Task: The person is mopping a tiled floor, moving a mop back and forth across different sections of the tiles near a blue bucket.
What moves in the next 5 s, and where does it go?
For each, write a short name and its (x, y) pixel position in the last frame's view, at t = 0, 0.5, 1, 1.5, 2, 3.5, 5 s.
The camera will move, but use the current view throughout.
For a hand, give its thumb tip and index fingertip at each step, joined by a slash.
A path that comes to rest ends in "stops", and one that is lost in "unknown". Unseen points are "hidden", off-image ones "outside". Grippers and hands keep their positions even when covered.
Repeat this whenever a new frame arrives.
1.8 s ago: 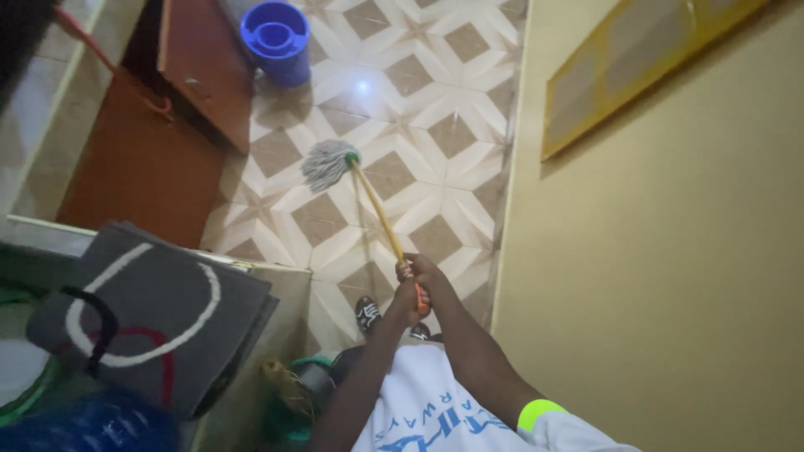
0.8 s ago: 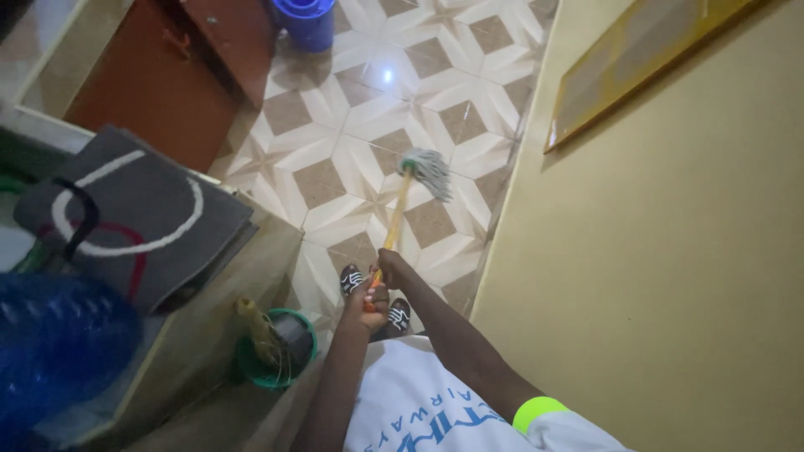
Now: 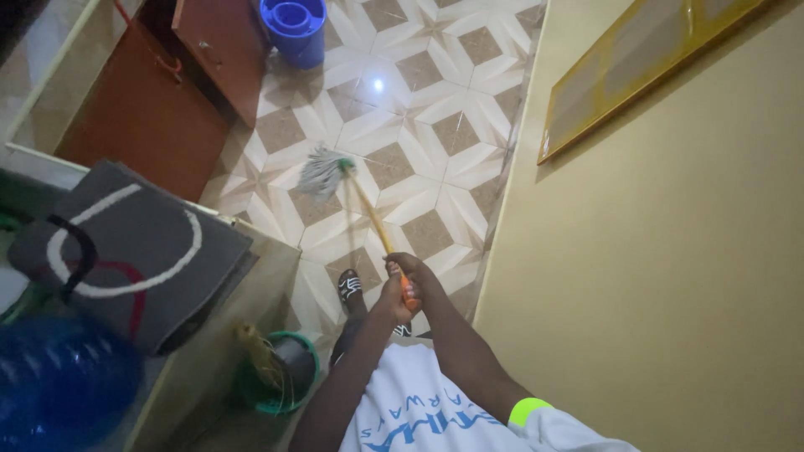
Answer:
string mop with yellow handle: (367, 205) (456, 195) (428, 160) (357, 111) (441, 67) (405, 73) (338, 165)
left hand: (393, 263)/(409, 280) (423, 248)/(419, 253) (383, 215)/(379, 216) (404, 176)/(406, 185) (456, 144)/(447, 142) (440, 136)/(428, 136) (415, 236)/(415, 241)
right hand: (386, 257)/(393, 264) (422, 222)/(419, 228) (378, 199)/(377, 205) (371, 171)/(379, 181) (428, 116)/(430, 120) (406, 131)/(412, 132) (374, 228)/(378, 229)

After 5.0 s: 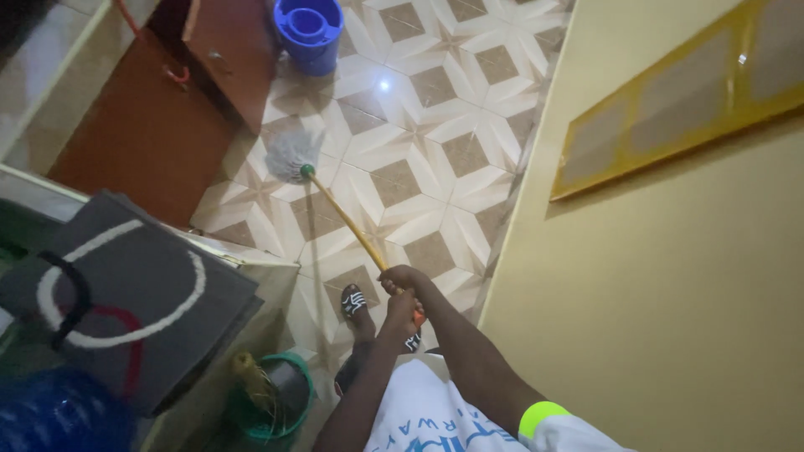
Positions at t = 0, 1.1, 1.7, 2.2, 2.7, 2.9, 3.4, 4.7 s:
string mop with yellow handle: (339, 211) (423, 269) (323, 288) (402, 278) (461, 318) (429, 332) (317, 312) (438, 163)
left hand: (415, 288)/(415, 293) (380, 336)/(376, 342) (405, 358)/(401, 364) (443, 368)/(442, 368) (427, 382)/(425, 384) (391, 391)/(394, 390) (358, 377)/(361, 384) (397, 217)/(386, 227)
right hand: (373, 277)/(378, 278) (384, 322)/(388, 324) (359, 348)/(364, 352) (407, 336)/(411, 340) (431, 335)/(431, 335) (405, 339)/(404, 336) (331, 333)/(333, 341) (392, 205)/(388, 210)

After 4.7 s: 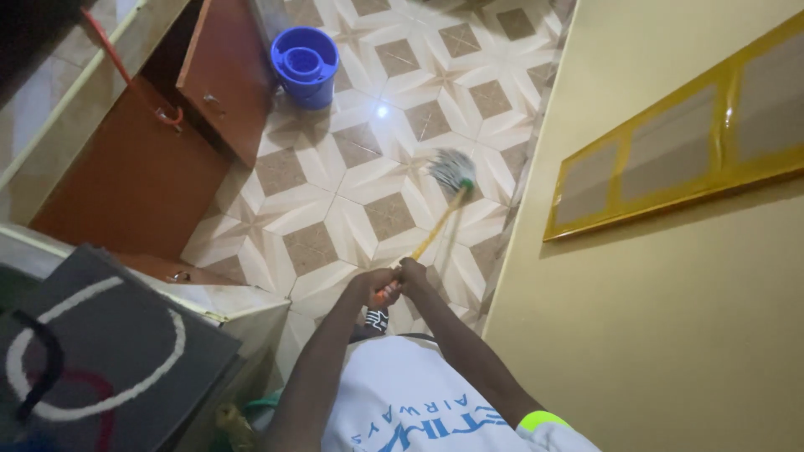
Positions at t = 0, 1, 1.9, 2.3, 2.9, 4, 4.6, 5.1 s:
string mop with yellow handle: (446, 215) (335, 192) (435, 249) (430, 281) (320, 312) (463, 370) (339, 355) (338, 312)
left hand: (408, 270)/(397, 282) (380, 257)/(387, 263) (404, 322)/(393, 330) (382, 343)/(378, 350) (370, 369)/(377, 377) (403, 424)/(402, 427) (332, 424)/(334, 435) (393, 369)/(398, 384)
right hand: (401, 257)/(398, 262) (359, 253)/(360, 244) (392, 297)/(395, 295) (381, 323)/(385, 318) (339, 366)/(345, 354) (414, 384)/(410, 383) (327, 385)/(329, 391) (359, 352)/(363, 355)

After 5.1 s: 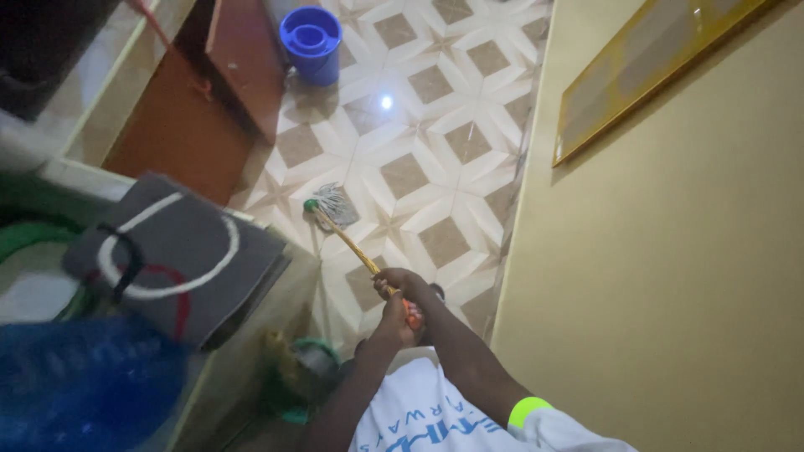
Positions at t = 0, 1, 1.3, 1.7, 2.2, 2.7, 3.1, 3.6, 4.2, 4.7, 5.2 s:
string mop with yellow handle: (347, 240) (468, 170) (391, 136) (358, 106) (455, 91) (464, 47) (405, 34) (466, 12) (506, 25) (408, 15) (416, 41)
left hand: (402, 291)/(407, 303) (434, 233)/(432, 243) (400, 204)/(407, 214) (388, 160)/(395, 175) (417, 145)/(409, 149) (431, 104)/(431, 110) (437, 91)/(444, 98) (468, 60)/(468, 68) (473, 65)/(474, 66) (430, 71)/(436, 74) (428, 100)/(431, 108)
right hand: (369, 278)/(372, 280) (422, 222)/(429, 222) (383, 196)/(391, 191) (370, 164)/(390, 153) (410, 134)/(411, 137) (426, 98)/(435, 101) (420, 90)/(422, 85) (455, 51)/(469, 53) (471, 56)/(489, 58) (413, 63)/(418, 57) (410, 83)/(412, 84)

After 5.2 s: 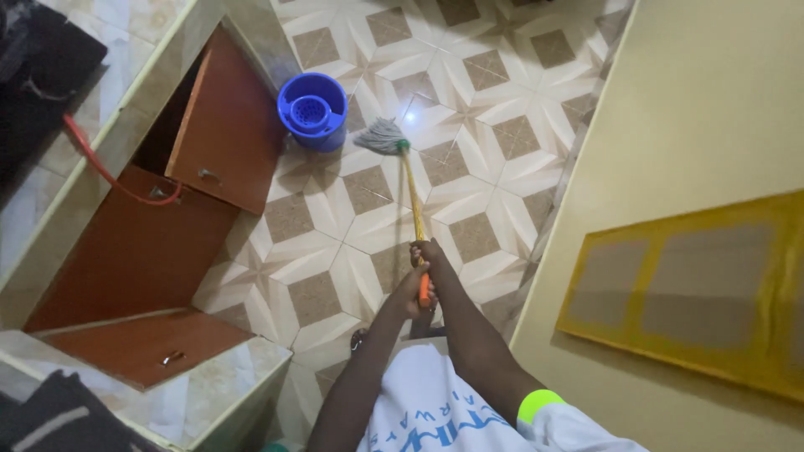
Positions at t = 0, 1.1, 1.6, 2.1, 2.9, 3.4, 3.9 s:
string mop with yellow handle: (413, 192) (285, 301) (392, 288) (463, 350) (373, 393) (458, 445) (373, 447)
left hand: (424, 266)/(426, 278) (343, 339)/(353, 350) (396, 367)/(391, 378) (398, 390)/(393, 397) outside outside outside
right hand: (404, 237)/(406, 239) (317, 325)/(311, 338) (379, 331)/(380, 335) (412, 357)/(409, 361) (383, 436)/(394, 444) outside outside

